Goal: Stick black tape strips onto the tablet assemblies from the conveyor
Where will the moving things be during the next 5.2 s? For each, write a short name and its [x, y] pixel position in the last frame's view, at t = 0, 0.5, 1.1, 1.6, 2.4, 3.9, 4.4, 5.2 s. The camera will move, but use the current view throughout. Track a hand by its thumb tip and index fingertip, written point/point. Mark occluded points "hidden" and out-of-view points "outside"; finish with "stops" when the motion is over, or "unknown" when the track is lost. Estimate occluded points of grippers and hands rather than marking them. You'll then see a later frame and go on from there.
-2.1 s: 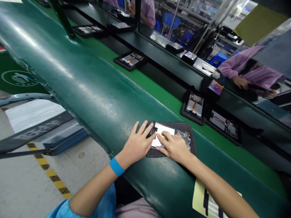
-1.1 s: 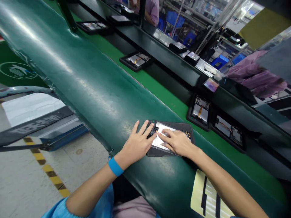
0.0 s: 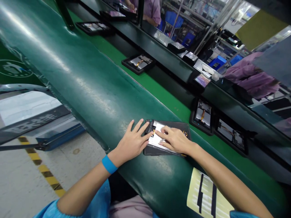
tablet assembly in black tray: [167, 137] [167, 137] [167, 137] [167, 137] [167, 137] [167, 137] [167, 139] [200, 110]
metal tweezers: [161, 141] [160, 142] [156, 128] [163, 136] [143, 134] [155, 129] [166, 157] [201, 127]
left hand: [147, 140]/[155, 132] [148, 140]/[154, 132] [148, 141]/[155, 133] [143, 139]/[149, 131] [119, 139]/[140, 129] [150, 144]/[155, 133] [151, 137]/[153, 126] [138, 144]/[144, 132]
right hand: [159, 143]/[155, 132] [159, 144]/[154, 133] [156, 130]/[157, 131] [161, 136]/[164, 137] [137, 136]/[142, 141] [154, 130]/[154, 128] [161, 156]/[160, 141] [200, 127]/[202, 124]

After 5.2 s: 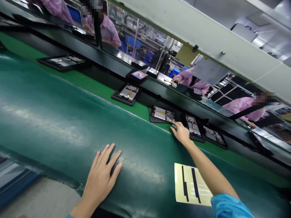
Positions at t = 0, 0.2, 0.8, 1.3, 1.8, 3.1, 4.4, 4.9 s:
tablet assembly in black tray: [162, 115] [148, 159] stops
tablet assembly in black tray: [194, 127] [193, 126] [183, 132] [140, 139] [138, 153] [137, 166] stops
metal tweezers: [173, 127] [190, 137] [177, 126] [144, 147] [139, 176] [124, 179] [124, 179] [119, 164]
left hand: [118, 164]/[122, 149] [118, 164]/[121, 150] [114, 164]/[118, 154] [105, 164]/[109, 158] [107, 162]/[110, 157] [109, 184]/[117, 169] [110, 184]/[117, 170] [111, 184]/[116, 170]
right hand: [173, 127]/[174, 124] [188, 136]/[189, 134] [172, 127]/[175, 127] [140, 151]/[140, 146] [136, 174]/[137, 174] [123, 178]/[119, 167] [123, 181]/[119, 169] [119, 166]/[118, 164]

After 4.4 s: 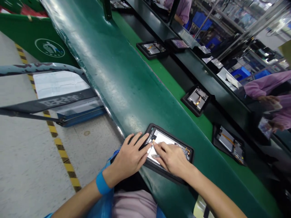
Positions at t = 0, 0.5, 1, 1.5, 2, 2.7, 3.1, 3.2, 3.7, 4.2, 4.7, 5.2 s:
tablet assembly in black tray: [167, 153] [167, 153] [167, 153] [167, 153] [167, 153] [167, 153] [167, 153] [167, 153] [167, 153] [166, 153] [165, 126] [199, 93]
metal tweezers: [156, 156] [157, 141] [157, 144] [155, 155] [153, 157] [154, 150] [156, 139] [156, 139] [158, 136] [170, 170] [166, 147] [189, 111]
left hand: [146, 152]/[153, 145] [146, 153]/[152, 145] [146, 153]/[153, 145] [144, 155]/[153, 151] [147, 156]/[155, 154] [140, 148]/[147, 140] [145, 155]/[151, 148] [147, 156]/[151, 147] [150, 160]/[154, 144] [150, 153]/[154, 138] [140, 138]/[146, 126] [142, 137]/[147, 128]
right hand: [155, 157]/[153, 145] [157, 144]/[155, 141] [157, 142]/[158, 144] [154, 156]/[154, 152] [154, 155]/[152, 156] [152, 150]/[152, 153] [155, 141]/[155, 142] [155, 140]/[155, 142] [157, 138]/[157, 137] [167, 172]/[167, 165] [167, 147]/[168, 145] [190, 112]/[191, 108]

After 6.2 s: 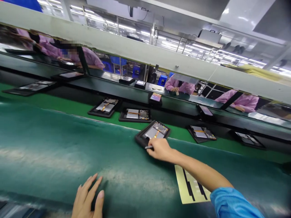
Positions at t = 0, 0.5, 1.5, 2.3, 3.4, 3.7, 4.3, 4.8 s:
tablet assembly in black tray: [153, 135] [130, 168] [131, 181] stops
metal tweezers: [149, 147] [144, 161] [127, 189] [125, 194] [126, 196] [129, 192] stops
left hand: [99, 193]/[101, 176] [113, 193]/[111, 186] [111, 192]/[110, 192] [117, 205]/[119, 189] [118, 207]/[118, 190] [118, 208]/[119, 191] [118, 209]/[118, 192] [116, 211]/[117, 192]
right hand: [149, 150]/[149, 149] [143, 163]/[138, 161] [126, 187]/[124, 187] [123, 190]/[122, 189] [124, 192]/[120, 190] [126, 191]/[120, 188] [128, 187]/[120, 187] [127, 193]/[120, 189]

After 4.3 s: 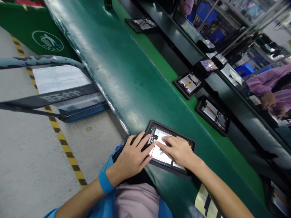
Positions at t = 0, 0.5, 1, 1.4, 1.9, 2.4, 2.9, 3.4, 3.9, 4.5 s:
metal tweezers: [162, 151] [162, 153] [161, 155] [160, 139] [158, 143] [212, 166] [232, 204] [216, 199] [217, 199] [229, 209]
black tape strip: hidden hidden hidden hidden hidden hidden hidden hidden [210, 197] [220, 205]
left hand: [150, 155]/[155, 145] [149, 155]/[154, 144] [149, 155]/[154, 144] [150, 156]/[155, 144] [151, 154]/[155, 144] [147, 160]/[152, 147] [184, 209]/[191, 190] outside/[210, 206] outside/[208, 208] outside/[211, 215]
right hand: [163, 149]/[157, 143] [161, 152]/[156, 144] [159, 159]/[155, 144] [160, 140]/[159, 141] [157, 139]/[160, 143] [204, 162]/[204, 159] [227, 199]/[222, 199] [212, 197]/[209, 194] [214, 199]/[213, 201] [225, 206]/[222, 207]

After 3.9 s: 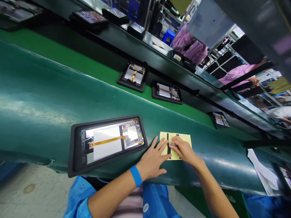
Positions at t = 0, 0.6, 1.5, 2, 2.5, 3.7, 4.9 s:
tablet assembly in black tray: [108, 142] [108, 142] [108, 142] [108, 142] [108, 142] [103, 69] [106, 76]
tablet assembly in black tray: [134, 75] [134, 75] [134, 75] [134, 75] [134, 75] [134, 75] [125, 131]
metal tweezers: [173, 145] [178, 145] [93, 144] [90, 141] [98, 136] [121, 87] [109, 144]
black tape strip: [169, 147] [173, 147] [85, 144] [83, 144] [83, 145] hidden hidden
left hand: [168, 172]/[171, 155] [168, 174]/[173, 157] [80, 177]/[84, 165] [91, 167]/[92, 152] [93, 162]/[93, 145] [90, 147]/[92, 134] [85, 155]/[84, 147]
right hand: [171, 146]/[172, 148] [175, 146]/[175, 148] [90, 150]/[95, 148] [87, 145]/[92, 144] [95, 141]/[97, 138] [121, 90]/[122, 84] [104, 148]/[105, 146]

